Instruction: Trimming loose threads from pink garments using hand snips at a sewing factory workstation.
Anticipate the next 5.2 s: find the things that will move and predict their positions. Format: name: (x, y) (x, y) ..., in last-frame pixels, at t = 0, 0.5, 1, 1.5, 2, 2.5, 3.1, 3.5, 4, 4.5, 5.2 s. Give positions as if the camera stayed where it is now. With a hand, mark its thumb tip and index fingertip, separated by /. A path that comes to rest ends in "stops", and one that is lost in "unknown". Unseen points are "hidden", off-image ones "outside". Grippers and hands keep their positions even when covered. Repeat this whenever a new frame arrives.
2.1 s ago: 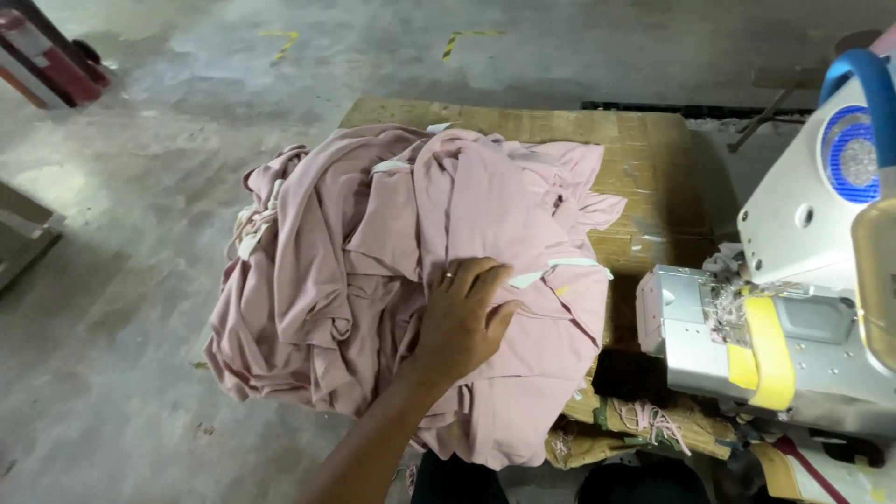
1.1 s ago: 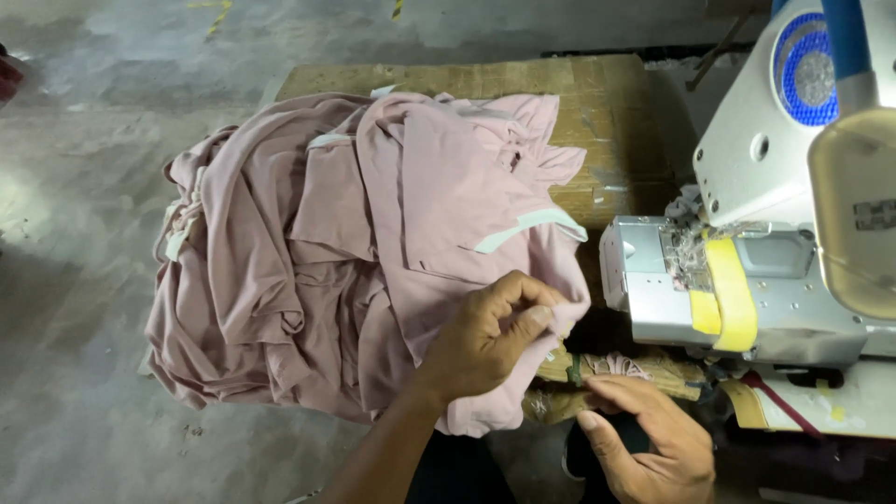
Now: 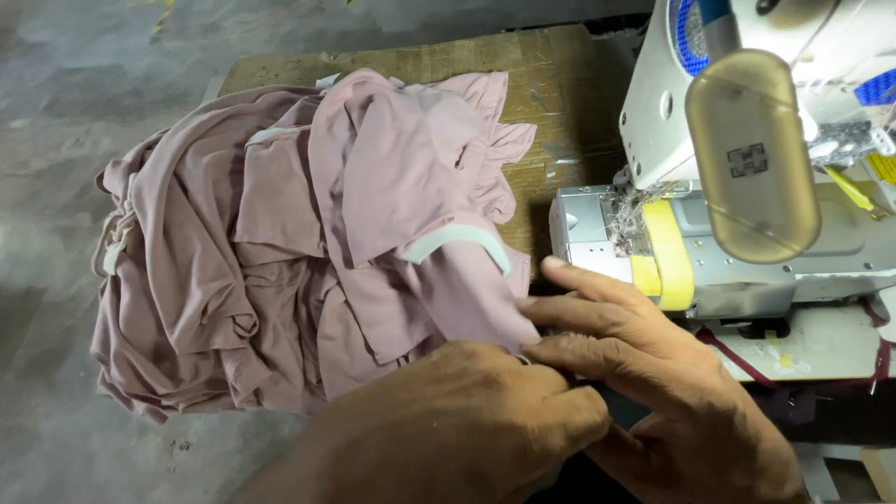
pink garment with white collar: (427, 245) (431, 241) (402, 260) (431, 268) (419, 272) (424, 255) (433, 256) (441, 249) (445, 243) (440, 242) (438, 238)
small yellow sticker: hidden (616, 319) (606, 338) (598, 353) (583, 374) (597, 371) (587, 363) (599, 310) (618, 298) (614, 305) (617, 308)
left hand: (546, 448)/(555, 448) (536, 350)/(482, 303) (364, 205)/(318, 201) (480, 202)/(450, 189) (477, 205)/(439, 201) (571, 420)/(538, 397) (552, 392)/(550, 388) (559, 352)/(562, 365) (601, 365)/(604, 375) (589, 357)/(595, 374) (590, 359)/(592, 374)
right hand: (566, 427)/(526, 350) (620, 299)/(608, 294) (642, 378)/(654, 384) (580, 388)/(602, 396) (559, 412)/(576, 399) (563, 418)/(594, 423) (600, 395)/(623, 402) (643, 302)/(675, 317) (637, 270)/(684, 295) (640, 272)/(684, 301) (641, 275)/(686, 303)

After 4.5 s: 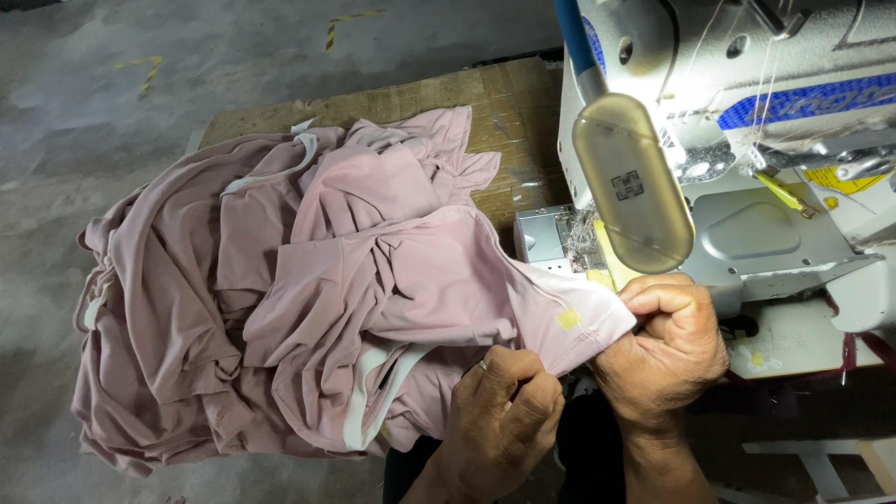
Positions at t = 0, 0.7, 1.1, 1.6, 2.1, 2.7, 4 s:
pink garment with white collar: (396, 273) (395, 269) (390, 275) (386, 283) stops
small yellow sticker: (567, 319) (570, 322) (541, 339) (536, 392) hidden hidden (689, 307)
left hand: (547, 371)/(551, 387) (547, 373)/(549, 388) (502, 362)/(487, 370) (505, 416)/(474, 375) (522, 412)/(479, 382) (533, 416)/(493, 396) (506, 428)/(469, 389)
right hand: (591, 286)/(631, 310) (593, 288)/(633, 312) (594, 345)/(612, 353) (553, 427)/(573, 429) (520, 412)/(532, 393) (542, 394)/(542, 403) (678, 327)/(693, 312)

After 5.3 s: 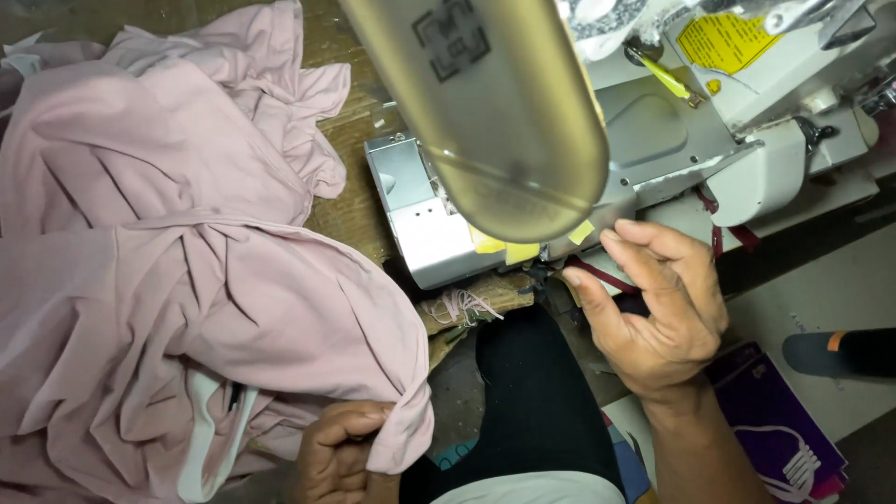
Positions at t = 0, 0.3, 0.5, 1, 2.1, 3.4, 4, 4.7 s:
pink garment with white collar: (196, 273) (232, 276) (270, 296) (254, 302) (184, 285) (142, 308) (166, 292) (199, 288)
yellow-handled thread snips: hidden hidden hidden hidden (664, 278) (473, 325) (474, 318) (516, 348)
left hand: (387, 443)/(371, 422) (368, 425)/(347, 422) (364, 413)/(336, 409) (312, 411)/(346, 409) (390, 423)/(375, 420) (374, 392)/(379, 340) (371, 417)/(366, 421) (404, 389)/(433, 383)
right hand: (574, 267)/(613, 237) (649, 315)/(673, 281) (682, 411)/(692, 389) (657, 471)/(655, 459) (637, 334)/(612, 343) (419, 344)/(411, 318) (428, 319)/(419, 336) (486, 382)/(482, 317)

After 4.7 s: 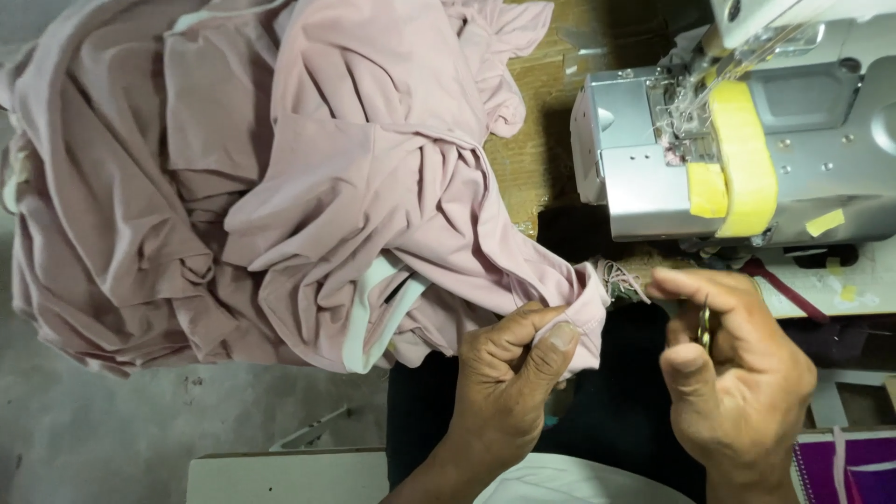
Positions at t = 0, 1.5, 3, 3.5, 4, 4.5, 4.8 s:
yellow-handled thread snips: (704, 325) (634, 349) (627, 351) (634, 350) (627, 346) (637, 351) (618, 347)
right hand: (669, 346)/(658, 286) (603, 334)/(619, 308) (597, 335)/(610, 309) (602, 337)/(618, 311) (597, 333)/(613, 308) (603, 339)/(618, 313) (589, 339)/(605, 314)

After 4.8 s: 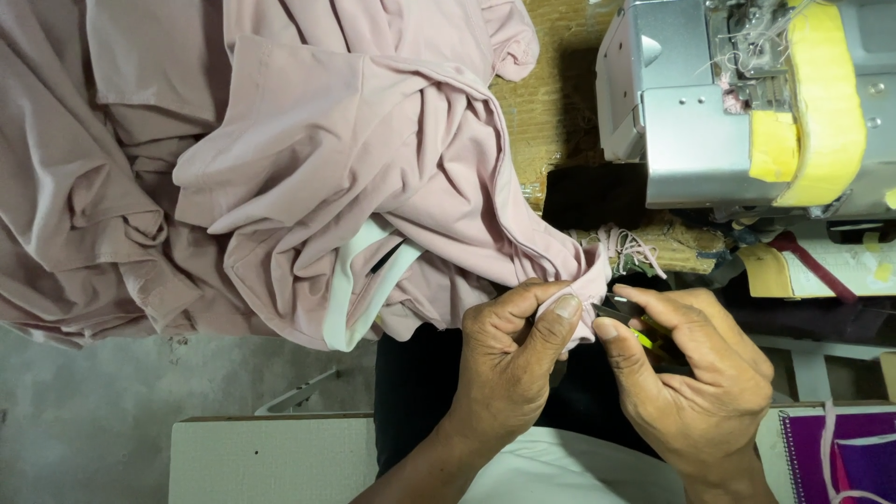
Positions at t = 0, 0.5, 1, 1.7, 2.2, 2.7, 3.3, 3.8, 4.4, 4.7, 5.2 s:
pink garment with white collar: (388, 143) (388, 142) (372, 130) (368, 144) (378, 144) (380, 147) stops
yellow-handled thread snips: (634, 328) (662, 333) (622, 374) (586, 415) (635, 401) (688, 402) (668, 392) (659, 393) (643, 381) (678, 365) (769, 394)
loose pink thread: hidden hidden hidden hidden hidden hidden hidden hidden hidden (616, 338) (650, 342)
left hand: (572, 302)/(590, 304) (579, 313)/(592, 312) (477, 286)/(487, 265) (542, 320)/(520, 240) (563, 335)/(542, 251) (566, 338)/(547, 255) (572, 322)/(543, 246) (586, 330)/(554, 252) (584, 320)/(580, 273) (586, 334)/(560, 260) (589, 347)/(567, 268)
right hand: (601, 317)/(621, 289) (613, 341)/(647, 280) (557, 327)/(571, 317) (540, 356)/(546, 346) (591, 331)/(593, 321) (645, 345)/(644, 353) (610, 326)/(615, 318) (604, 327)/(615, 320) (605, 325)/(612, 317) (638, 339)/(636, 351) (699, 342)/(703, 345)

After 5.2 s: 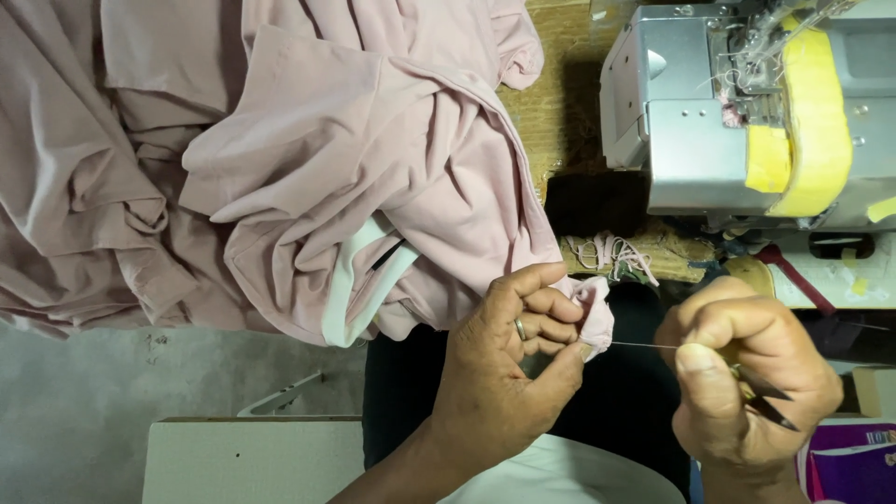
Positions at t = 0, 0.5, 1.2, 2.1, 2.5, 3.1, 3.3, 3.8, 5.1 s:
yellow-handled thread snips: (756, 395) (870, 377) (840, 379) (648, 389) (680, 350) (678, 335) (674, 340) (669, 330) (683, 342)
loose pink thread: (644, 344) (683, 336) (648, 345) hidden hidden hidden hidden hidden hidden
left hand: (585, 348)/(566, 271) (579, 359)/(573, 282) (564, 363)/(542, 283) (605, 363)/(645, 292) (567, 339)/(553, 349) (575, 342)/(570, 333) (610, 365)/(599, 380) (550, 351)/(546, 348) (599, 356)/(593, 358)
right hand: (691, 344)/(694, 348) (788, 325)/(790, 328) (771, 311)/(759, 341) (604, 380)/(608, 423) (623, 357)/(612, 380) (621, 339)/(634, 375) (618, 339)/(627, 378) (615, 331)/(620, 366) (620, 334)/(610, 364)

